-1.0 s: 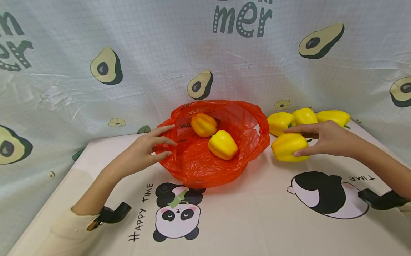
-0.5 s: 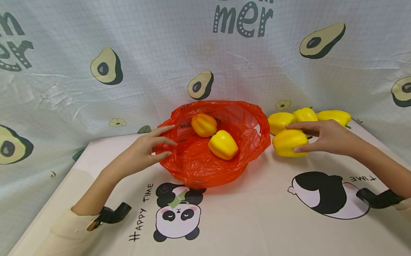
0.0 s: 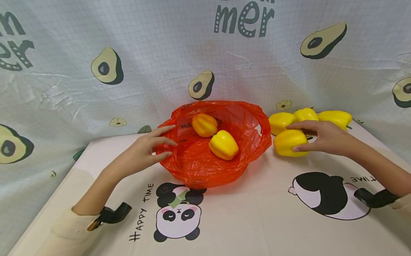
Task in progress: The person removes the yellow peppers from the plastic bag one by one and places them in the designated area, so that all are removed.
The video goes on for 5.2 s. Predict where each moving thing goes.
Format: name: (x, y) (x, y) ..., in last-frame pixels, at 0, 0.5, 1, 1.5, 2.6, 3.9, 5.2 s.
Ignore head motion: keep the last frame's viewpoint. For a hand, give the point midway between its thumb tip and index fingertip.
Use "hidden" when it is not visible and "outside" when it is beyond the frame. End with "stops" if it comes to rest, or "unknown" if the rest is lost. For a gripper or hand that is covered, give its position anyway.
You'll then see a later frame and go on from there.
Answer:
right hand: (287, 140) (286, 140) (285, 140) (284, 141) (288, 140) (271, 118) (226, 131)

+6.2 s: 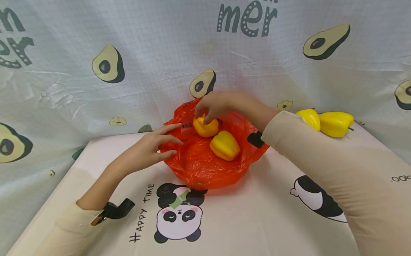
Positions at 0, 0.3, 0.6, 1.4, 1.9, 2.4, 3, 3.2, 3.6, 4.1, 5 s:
yellow bell pepper: (205, 126) (205, 126) (206, 125) (208, 128) (202, 128) (211, 120) (237, 129) (250, 136) (264, 141) (276, 143) (308, 143)
right hand: (197, 122) (193, 121) (194, 121) (197, 129) (192, 128) (201, 121) (228, 130) (240, 136) (255, 141) (265, 145) (298, 143)

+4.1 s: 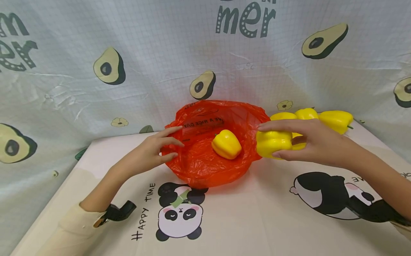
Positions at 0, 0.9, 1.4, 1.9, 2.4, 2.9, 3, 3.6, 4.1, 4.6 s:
yellow bell pepper: (274, 142) (306, 143) (329, 148) (342, 139) (345, 138) (344, 141) (342, 142) (336, 157) stops
right hand: (264, 144) (298, 142) (317, 145) (330, 134) (334, 132) (332, 135) (330, 136) (325, 141) (326, 138) (321, 136)

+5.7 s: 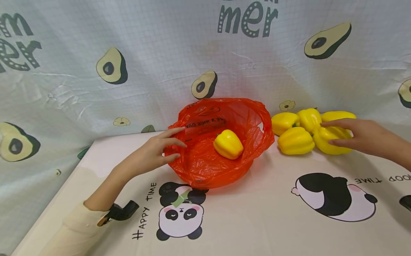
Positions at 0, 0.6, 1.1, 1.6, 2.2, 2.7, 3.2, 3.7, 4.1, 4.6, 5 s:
right hand: (323, 135) (319, 129) (296, 125) (269, 125) (253, 134) (237, 137) (220, 135) (211, 133) (210, 137) stops

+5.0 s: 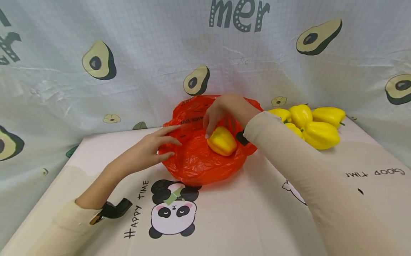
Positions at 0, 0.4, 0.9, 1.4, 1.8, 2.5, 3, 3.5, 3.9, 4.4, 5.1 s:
yellow bell pepper: (222, 142) (221, 142) (221, 143) (217, 141) (211, 135) (216, 135) (221, 130) (231, 134) (238, 136) (250, 133) (264, 130)
right hand: (203, 134) (207, 145) (209, 147) (207, 145) (203, 141) (207, 139) (211, 134) (222, 137) (231, 139) (245, 135) (258, 135)

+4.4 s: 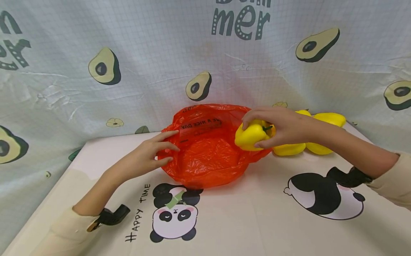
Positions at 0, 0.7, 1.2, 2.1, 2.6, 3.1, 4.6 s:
yellow bell pepper: (252, 136) (266, 134) (280, 133) (305, 131) (309, 129) (317, 124) (368, 131)
right hand: (247, 139) (260, 139) (275, 135) (300, 133) (305, 131) (313, 125) (367, 126)

